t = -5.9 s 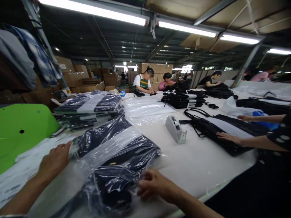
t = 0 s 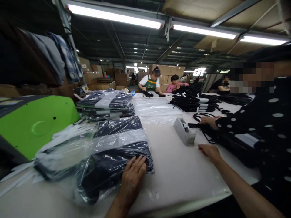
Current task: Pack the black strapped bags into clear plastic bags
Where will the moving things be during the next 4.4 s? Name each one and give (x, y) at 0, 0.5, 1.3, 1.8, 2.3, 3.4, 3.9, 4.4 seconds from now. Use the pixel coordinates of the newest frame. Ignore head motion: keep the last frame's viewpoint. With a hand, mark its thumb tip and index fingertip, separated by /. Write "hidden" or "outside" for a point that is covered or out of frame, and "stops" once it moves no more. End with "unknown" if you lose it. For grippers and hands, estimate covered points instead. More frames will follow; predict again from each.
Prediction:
black bag wrapped in clear plastic: (114, 151) (114, 149) (117, 150) (117, 149) (117, 151) (115, 166) (100, 161) (94, 159)
left hand: (140, 168)/(147, 165) (148, 164)/(151, 162) (144, 163)/(152, 160) (146, 159)/(153, 157) (148, 163)/(152, 160) (131, 214)/(137, 216) unknown

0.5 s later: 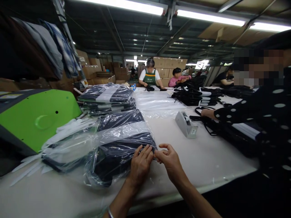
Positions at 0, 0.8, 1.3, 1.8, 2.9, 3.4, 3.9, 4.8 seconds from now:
black bag wrapped in clear plastic: (117, 142) (120, 143) (120, 142) (120, 144) (119, 157) (105, 153) (99, 151) (93, 155)
left hand: (151, 156)/(154, 154) (147, 155)/(155, 152) (149, 151)/(156, 150) (151, 155)/(155, 152) (136, 200)/(142, 202) unknown
right hand: (154, 150)/(159, 147) (155, 163)/(159, 153) (157, 159)/(160, 151) (156, 161)/(159, 151) (154, 177)/(155, 180) (145, 137)/(147, 141) (145, 158)/(144, 155) (143, 159)/(138, 150)

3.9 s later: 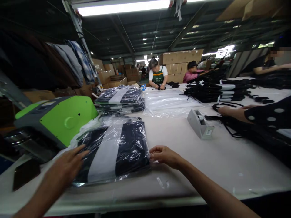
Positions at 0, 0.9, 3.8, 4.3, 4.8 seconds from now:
right hand: (151, 158)/(151, 155) (150, 159)/(146, 150) (207, 117)/(209, 117) (208, 129)/(210, 132) (189, 145)/(191, 146)

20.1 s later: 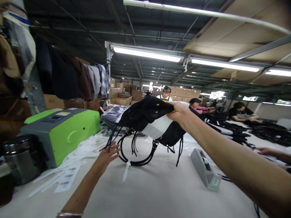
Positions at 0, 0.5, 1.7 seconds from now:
black fringed bag with straps and white paper band: (156, 122) (162, 123) (170, 157)
left hand: (117, 145)/(116, 142) (126, 146)/(122, 145) (111, 148)/(120, 141)
right hand: (165, 103)/(166, 99) (168, 101)/(167, 96) (199, 151)/(193, 151)

